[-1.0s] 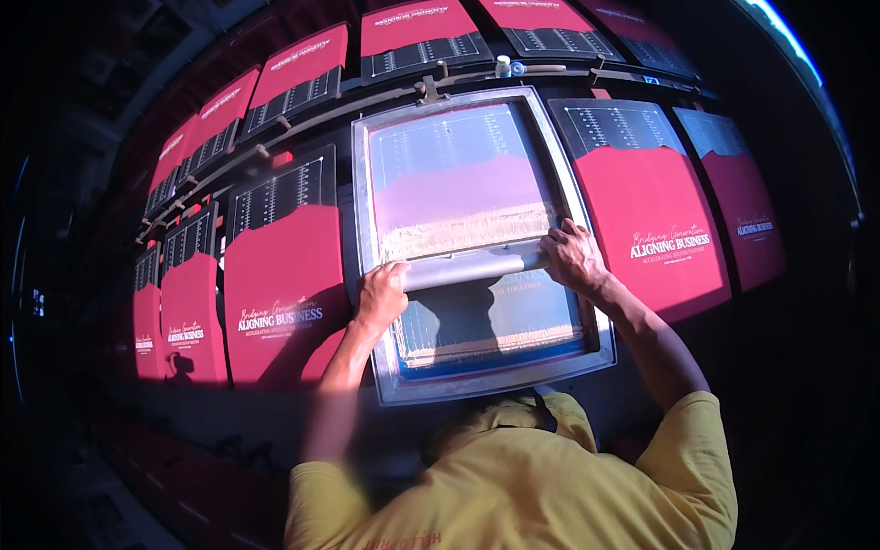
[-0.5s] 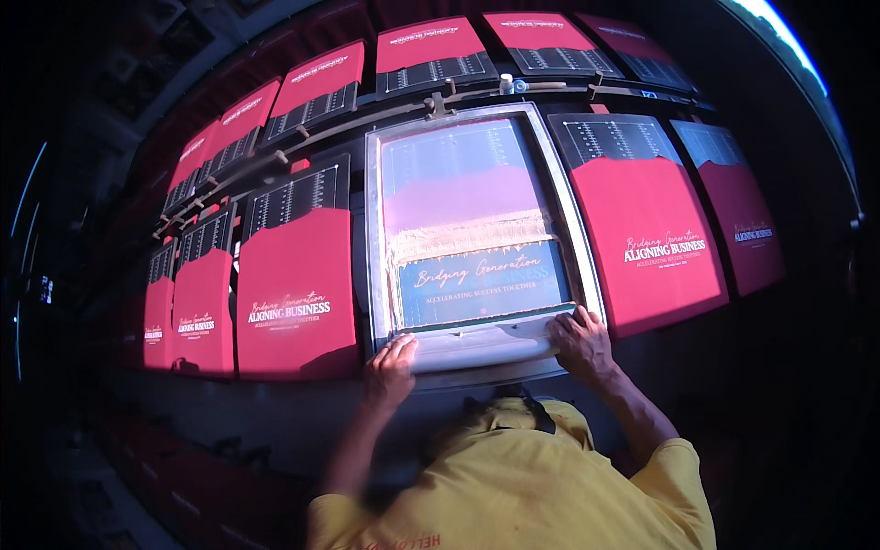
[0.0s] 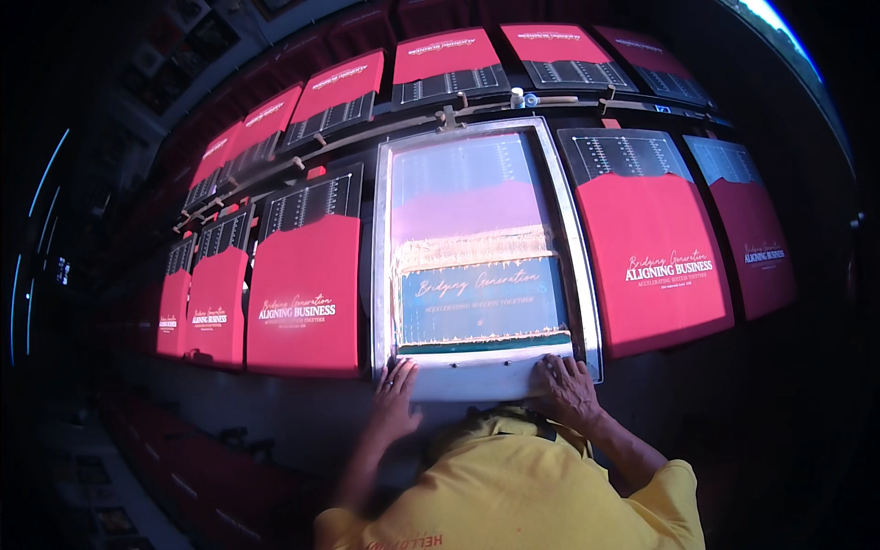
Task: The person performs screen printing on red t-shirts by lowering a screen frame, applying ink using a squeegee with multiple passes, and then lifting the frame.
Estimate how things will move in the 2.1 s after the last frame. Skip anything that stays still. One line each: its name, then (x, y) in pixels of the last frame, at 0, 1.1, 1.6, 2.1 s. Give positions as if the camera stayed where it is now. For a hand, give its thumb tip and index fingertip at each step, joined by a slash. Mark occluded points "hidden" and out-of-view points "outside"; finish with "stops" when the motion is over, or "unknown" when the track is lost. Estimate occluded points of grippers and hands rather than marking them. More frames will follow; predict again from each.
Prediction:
aluminum screen printing frame: (480, 253) (483, 251) (595, 249) (651, 243)
metal-handled squeegee: (476, 375) (485, 377) (614, 370) (665, 353)
left hand: (414, 398)/(415, 366) (355, 337)/(368, 349) (485, 354)/(479, 357) (561, 332)/(558, 338)
right hand: (535, 402)/(544, 362) (601, 322)/(600, 311) (697, 313)/(696, 301) (733, 304)/(730, 296)

